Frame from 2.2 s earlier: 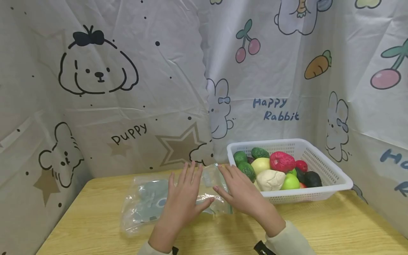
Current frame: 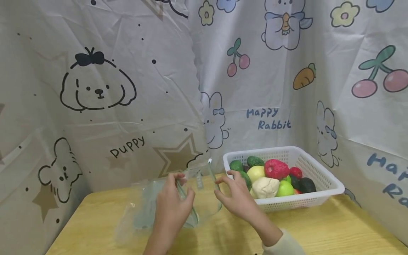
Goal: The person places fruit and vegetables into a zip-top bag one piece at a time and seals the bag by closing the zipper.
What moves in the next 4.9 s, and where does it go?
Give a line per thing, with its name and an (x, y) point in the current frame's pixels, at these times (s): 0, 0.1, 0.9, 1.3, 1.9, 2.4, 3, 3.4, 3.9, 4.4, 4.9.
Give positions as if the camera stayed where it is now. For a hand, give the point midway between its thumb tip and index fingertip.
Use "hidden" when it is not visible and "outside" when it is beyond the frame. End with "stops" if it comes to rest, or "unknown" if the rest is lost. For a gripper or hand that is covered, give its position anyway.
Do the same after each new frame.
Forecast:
clear zip-top bag: (167, 202) (167, 196) (191, 188) (196, 176) (198, 185) (201, 181) stops
cream-white round vegetable: (265, 188) (265, 188) (265, 188) (265, 188) (256, 175) (229, 170) (229, 171) (227, 174) hidden hidden hidden
left hand: (184, 180) (182, 181) (198, 191) (200, 174) (202, 172) (202, 170) (200, 169) stops
right hand: (208, 185) (204, 187) (216, 179) (251, 170) (249, 173) (227, 170) (224, 169) (222, 170) (221, 171) (239, 157) (272, 149)

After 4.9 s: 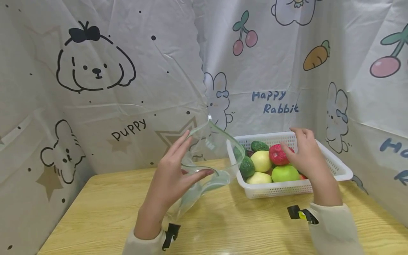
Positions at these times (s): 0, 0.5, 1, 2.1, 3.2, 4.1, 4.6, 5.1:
red dragon fruit: (279, 154) (278, 155) (265, 132) (227, 158) (185, 200) stops
right hand: (278, 135) (271, 150) (263, 131) (225, 154) (226, 153) (243, 141) (237, 160) (237, 164)

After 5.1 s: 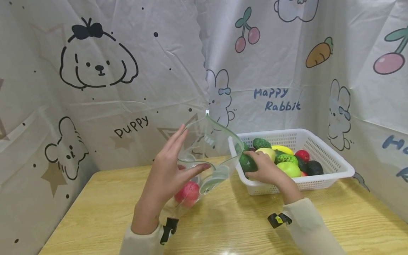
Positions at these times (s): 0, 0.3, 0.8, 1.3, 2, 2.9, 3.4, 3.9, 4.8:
dark green avocado: (248, 163) (248, 163) (249, 158) (256, 137) (235, 145) (235, 147) (201, 184) stops
right hand: (239, 161) (239, 162) (241, 156) (249, 137) (230, 145) (229, 146) (230, 145) (230, 146) (257, 134)

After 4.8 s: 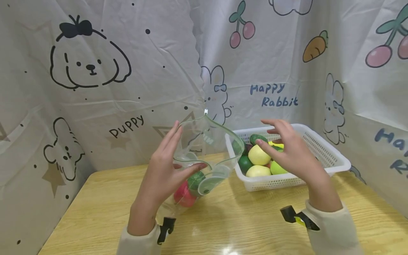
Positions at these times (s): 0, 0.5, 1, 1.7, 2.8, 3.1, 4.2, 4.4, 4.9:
bright green lemon: (279, 168) (279, 168) (279, 167) (279, 162) (244, 131) (240, 133) (235, 143) (222, 154) (203, 172)
left hand: (191, 146) (191, 146) (192, 149) (192, 148) (195, 148) (194, 148) (190, 145) (190, 145) (180, 140)
right hand: (252, 132) (267, 159) (268, 164) (268, 157) (241, 132) (239, 134) (230, 140) (229, 140) (225, 146)

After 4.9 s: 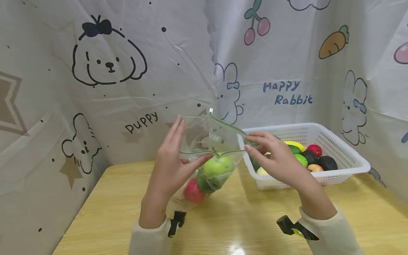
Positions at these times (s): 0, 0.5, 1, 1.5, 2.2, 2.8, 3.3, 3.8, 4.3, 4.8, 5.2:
clear zip-top bag: (208, 157) (203, 159) (194, 153) (195, 165) (204, 167) stops
cream-white round vegetable: (179, 196) (197, 195) (186, 184) hidden hidden hidden hidden hidden hidden hidden hidden
red dragon fruit: (194, 191) (214, 197) (204, 195) (185, 212) (189, 211) stops
dark green avocado: (207, 183) (216, 181) (198, 175) (178, 189) (194, 186) (195, 186) (195, 187) (197, 187) stops
bright green lemon: (217, 168) (206, 159) (187, 162) hidden hidden hidden hidden hidden hidden hidden hidden
pale yellow pear: (263, 171) (263, 171) (263, 171) (263, 171) (263, 171) (263, 170) (269, 148) (253, 127) (240, 141) (238, 142) (224, 154)
left hand: (195, 137) (171, 131) (166, 127) (184, 134) (195, 137) stops
right hand: (238, 144) (210, 121) (216, 116) (230, 135) (259, 167) (256, 169) (261, 142) (249, 124) (234, 140) (233, 142) (232, 146)

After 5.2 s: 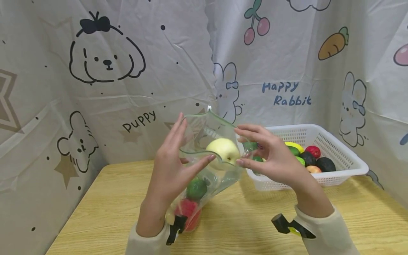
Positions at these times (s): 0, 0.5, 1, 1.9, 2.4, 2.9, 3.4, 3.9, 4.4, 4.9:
pale yellow pear: (222, 154) (210, 197) stops
pale yellow pear: (272, 159) (272, 159) (272, 159) (272, 159) (270, 162) (270, 162) (270, 163) (272, 164) (272, 137) (283, 117)
right hand: (231, 146) (231, 146) (235, 140) (260, 150) (259, 158) (261, 158) (261, 162) (262, 161) (271, 131) (281, 111)

